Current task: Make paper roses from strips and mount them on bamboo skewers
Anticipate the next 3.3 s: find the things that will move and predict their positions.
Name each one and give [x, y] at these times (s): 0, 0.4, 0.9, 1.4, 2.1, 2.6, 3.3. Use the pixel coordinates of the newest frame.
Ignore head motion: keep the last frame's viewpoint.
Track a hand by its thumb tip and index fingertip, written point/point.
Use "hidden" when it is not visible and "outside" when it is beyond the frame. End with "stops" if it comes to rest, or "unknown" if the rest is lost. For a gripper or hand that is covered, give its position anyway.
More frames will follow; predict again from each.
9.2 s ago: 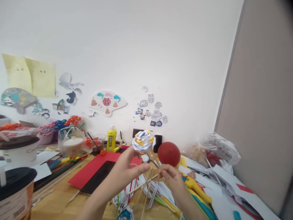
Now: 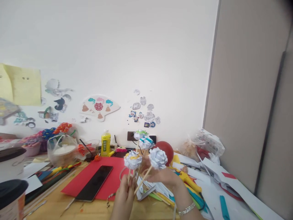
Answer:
white and yellow paper rose: [133, 160] [124, 157] [128, 158] [122, 155] [126, 154] [130, 158] [116, 167]
white and blue paper rose on skewer: [146, 143] [136, 139] [143, 138] [144, 136] [151, 142] [155, 148] [145, 140]
white and green paper rose on skewer: [141, 134] [129, 133] [136, 133] [134, 132] [141, 135] [145, 137] [141, 133]
white paper rose on skewer: [158, 158] [147, 147] [155, 145] [155, 144] [165, 150] [161, 140] [158, 144]
left hand: [136, 179]/[133, 183] [127, 175]/[123, 184] [131, 174]/[129, 172] [134, 174]/[131, 172] [136, 178]/[133, 179] [138, 183]/[137, 183] [136, 180]/[138, 175]
right hand: [143, 180]/[140, 168] [132, 171]/[128, 169] [135, 163]/[136, 165] [137, 162]/[135, 163] [145, 158]/[137, 158] [150, 154]/[144, 158] [136, 170]/[137, 155]

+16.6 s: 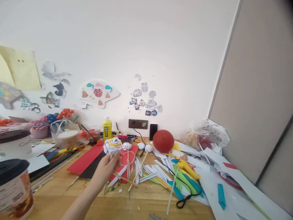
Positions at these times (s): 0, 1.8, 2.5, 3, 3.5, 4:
white and yellow paper rose: [113, 146] [112, 144] [122, 154] [153, 177] [157, 170] [149, 173]
bamboo skewer: hidden hidden hidden [141, 179] [136, 171] [136, 185]
left hand: [123, 150]/[121, 162] [119, 149]/[119, 159] [122, 159]/[123, 160] [135, 175]/[137, 177] [138, 170]/[142, 168] [146, 182]/[146, 166]

